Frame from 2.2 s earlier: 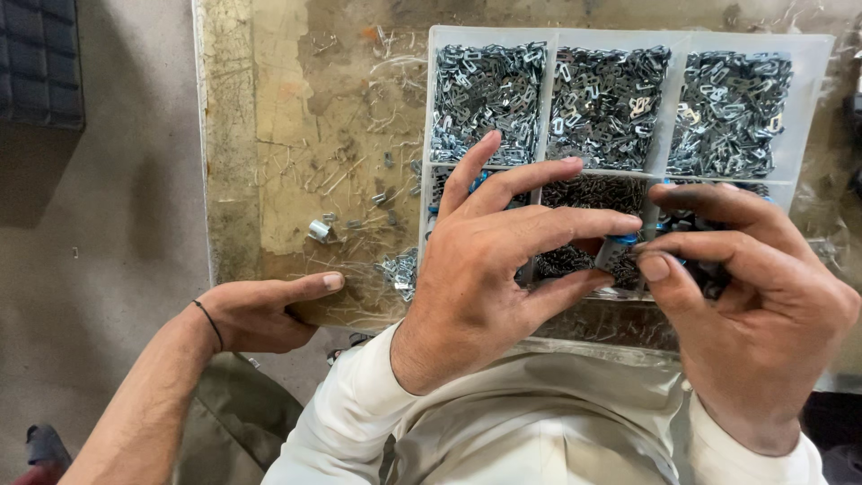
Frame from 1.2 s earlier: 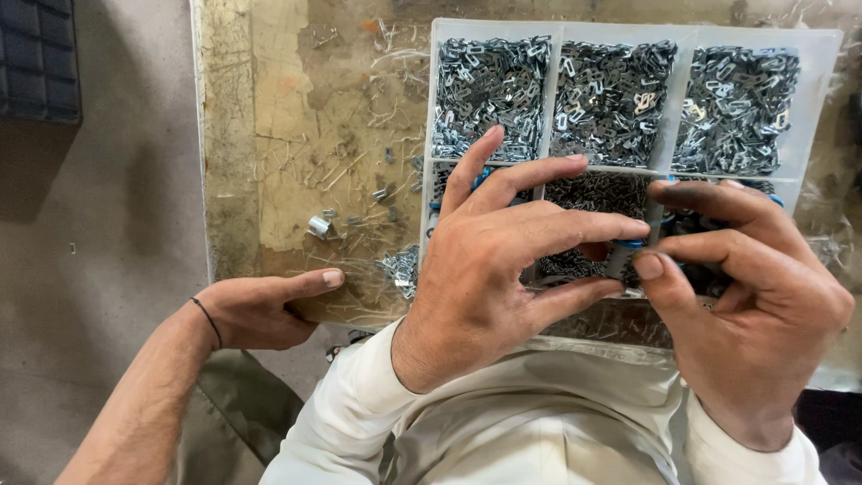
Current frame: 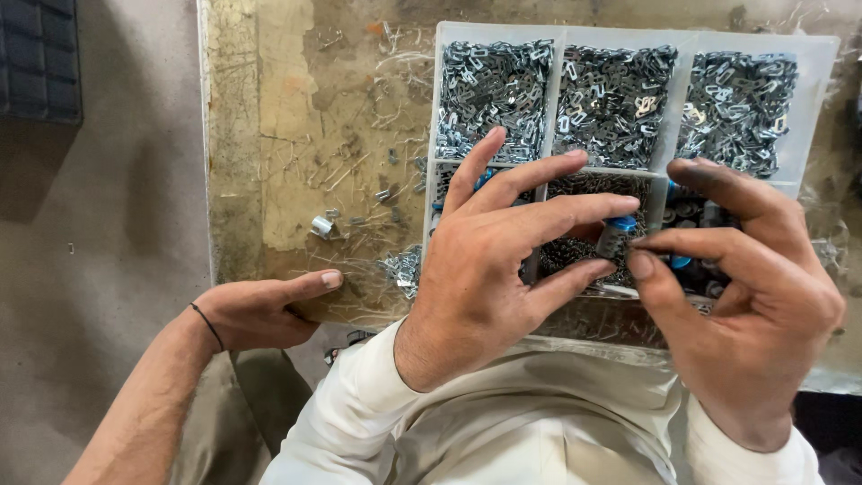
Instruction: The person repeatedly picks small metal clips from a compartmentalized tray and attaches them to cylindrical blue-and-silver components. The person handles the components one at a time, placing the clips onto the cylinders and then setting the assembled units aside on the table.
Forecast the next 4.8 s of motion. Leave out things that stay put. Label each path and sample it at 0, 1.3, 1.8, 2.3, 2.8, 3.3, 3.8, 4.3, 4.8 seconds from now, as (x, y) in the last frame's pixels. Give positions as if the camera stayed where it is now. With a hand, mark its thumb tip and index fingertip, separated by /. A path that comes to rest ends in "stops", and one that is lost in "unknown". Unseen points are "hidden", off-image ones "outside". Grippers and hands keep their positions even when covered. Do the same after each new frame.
grey lock cylinder with blue cap: (614, 237) (623, 239) (651, 409) (558, 433) (515, 402) (544, 382) (525, 372) (531, 356) (531, 353)
bunch of black-headed keys: hidden hidden outside outside (785, 255) (759, 265) stops
left hand: (605, 271)/(629, 199) (615, 270)/(641, 200) (658, 447)/(667, 381) (559, 466)/(567, 406) (509, 434)/(515, 378) (543, 416)/(547, 359) (533, 402)/(526, 345) (537, 390)/(531, 331) (538, 387)/(529, 328)
right hand: (637, 257)/(651, 235) (655, 251)/(660, 228) outside outside (755, 262)/(779, 230) (667, 348)/(688, 320) (586, 340)/(589, 319) (568, 344)/(580, 318) (577, 365)/(596, 356)

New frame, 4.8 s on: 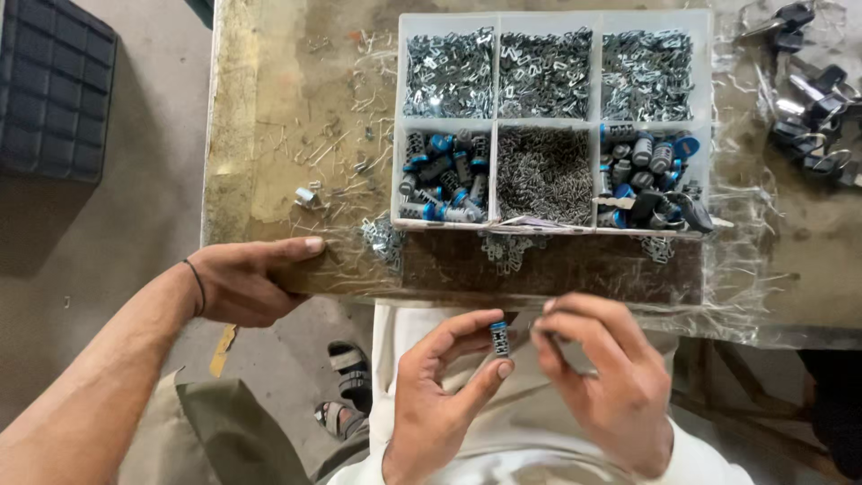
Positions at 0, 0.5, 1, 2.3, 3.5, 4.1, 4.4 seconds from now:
grey lock cylinder with blue cap: (500, 339) (527, 361) (530, 368) (425, 340) (443, 338) (469, 349) (492, 354)
left hand: (509, 370)/(495, 319) (532, 394)/(526, 335) (533, 396)/(531, 339) (439, 365)/(422, 316) (451, 367)/(436, 314) (477, 375)/(464, 324) (498, 382)/(490, 327)
right hand: (538, 334)/(550, 316) (559, 373)/(566, 355) (549, 363)/(553, 345) (462, 326)/(448, 297) (462, 326)/(444, 291) (487, 355)/(487, 330) (511, 363)/(513, 346)

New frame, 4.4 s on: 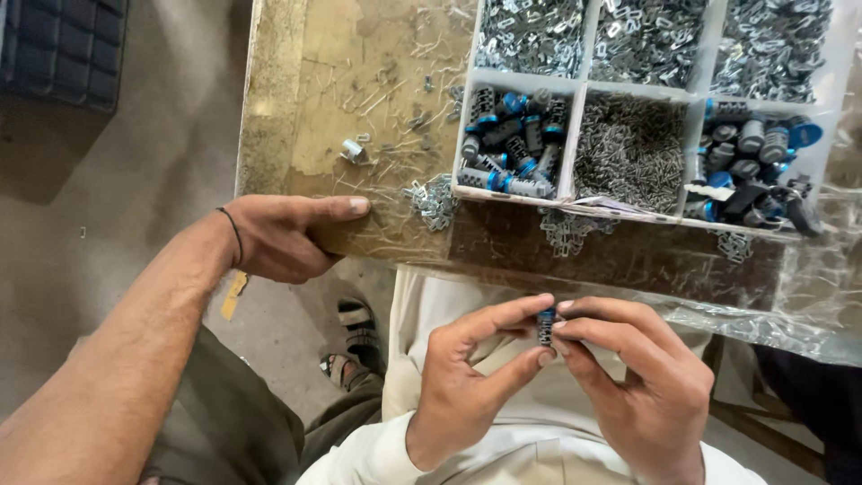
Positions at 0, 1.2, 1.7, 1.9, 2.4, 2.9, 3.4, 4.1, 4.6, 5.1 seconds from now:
grey lock cylinder with blue cap: (545, 327) (577, 349) (589, 344) (588, 344) (579, 341) (540, 326) (540, 321) (572, 336) (571, 341) (579, 345)
left hand: (549, 358)/(546, 298) (585, 382)/(579, 323) (593, 377)/(588, 319) (591, 375)/(588, 317) (579, 375)/(577, 313) (550, 357)/(540, 299) (550, 351)/(537, 295) (569, 368)/(571, 309) (578, 375)/(572, 313) (584, 380)/(578, 319)
right hand: (564, 339)/(570, 322) (703, 295)/(723, 268) (637, 345)/(649, 328) (604, 357)/(617, 331) (591, 352)/(603, 335) (587, 296)/(590, 268) (590, 329)/(602, 313) (584, 354)/(593, 338) (687, 328)/(693, 309) (706, 290)/(730, 264)

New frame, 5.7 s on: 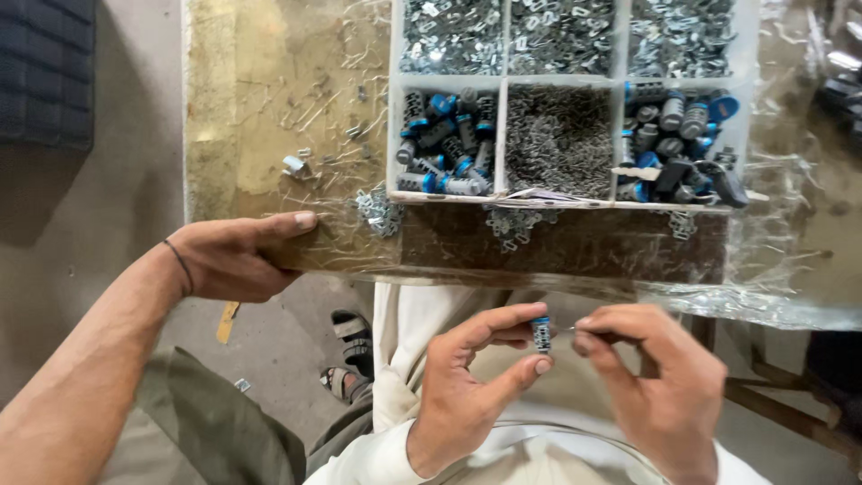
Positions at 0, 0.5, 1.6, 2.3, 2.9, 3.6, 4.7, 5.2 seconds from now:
grey lock cylinder with blue cap: (541, 334) (504, 319) (545, 334) (546, 334) (541, 328) (554, 328) (550, 329) (546, 330)
left hand: (549, 367)/(541, 307) (514, 349)/(501, 294) (553, 368)/(544, 310) (552, 366)/(544, 310) (549, 361)/(539, 306) (560, 361)/(551, 300) (550, 363)/(546, 300) (548, 361)/(543, 297)
right hand: (588, 338)/(597, 321) (644, 312)/(648, 298) (661, 271)/(673, 239) (678, 256)/(689, 232) (629, 298)/(641, 262) (573, 347)/(583, 327) (578, 349)/(572, 327) (580, 353)/(577, 332)

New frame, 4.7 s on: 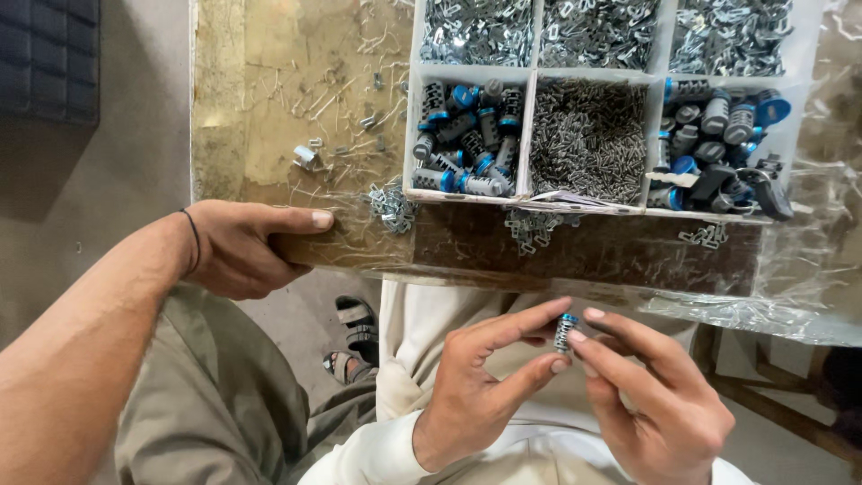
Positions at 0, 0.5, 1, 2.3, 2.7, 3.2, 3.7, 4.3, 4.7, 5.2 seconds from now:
grey lock cylinder with blue cap: (564, 333) (561, 334) (569, 338) (544, 337) (564, 335) hidden hidden hidden hidden hidden
bunch of black-headed keys: (727, 187) (727, 187) (727, 187) (635, 330) (621, 334) (544, 373) hidden hidden hidden hidden
grey lock cylinder with blue cap: (434, 181) (434, 181) (434, 181) (434, 181) (434, 181) (434, 181) (442, 179) (454, 178) (446, 183) (578, 279)
left hand: (564, 368)/(561, 302) (562, 366)/(559, 299) (553, 361)/(565, 311) (538, 356)/(542, 323) (555, 354)/(557, 321) (524, 300)/(492, 251) (471, 149)/(465, 115) (453, 181)/(453, 152) (437, 195)/(445, 159) (557, 294)/(573, 239)
right hand: (592, 354)/(588, 331) (594, 358)/(592, 337) (587, 348)/(594, 316) (629, 319)/(621, 301) (600, 320)/(599, 294) (538, 386)/(517, 352) (666, 253)/(657, 205) (565, 315)/(554, 282) (555, 325)/(543, 294) (587, 301)/(602, 268)

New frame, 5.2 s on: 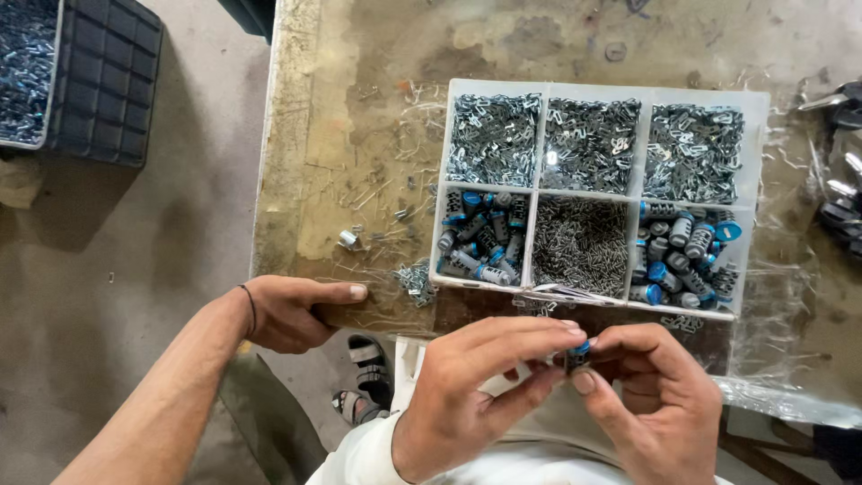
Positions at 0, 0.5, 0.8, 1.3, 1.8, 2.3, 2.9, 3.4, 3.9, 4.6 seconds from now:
grey lock cylinder with blue cap: (575, 357) (595, 257) (594, 240) (602, 249) (604, 251) stops
left hand: (554, 380)/(568, 336) (578, 293)/(580, 235) (589, 264)/(608, 214) (598, 282)/(611, 224) (596, 284)/(610, 228) (596, 289)/(612, 229) (593, 286)/(610, 227) (599, 291)/(608, 229) (600, 288)/(607, 229) (596, 286)/(616, 228)
right hand: (584, 374)/(599, 344) (622, 281)/(636, 235) (610, 276)/(616, 244) (619, 272)/(618, 245) (628, 261)/(636, 237) (623, 263)/(633, 243) (624, 268)/(632, 244) (627, 262)/(635, 248) (614, 267)/(618, 248) (614, 289)/(629, 260)

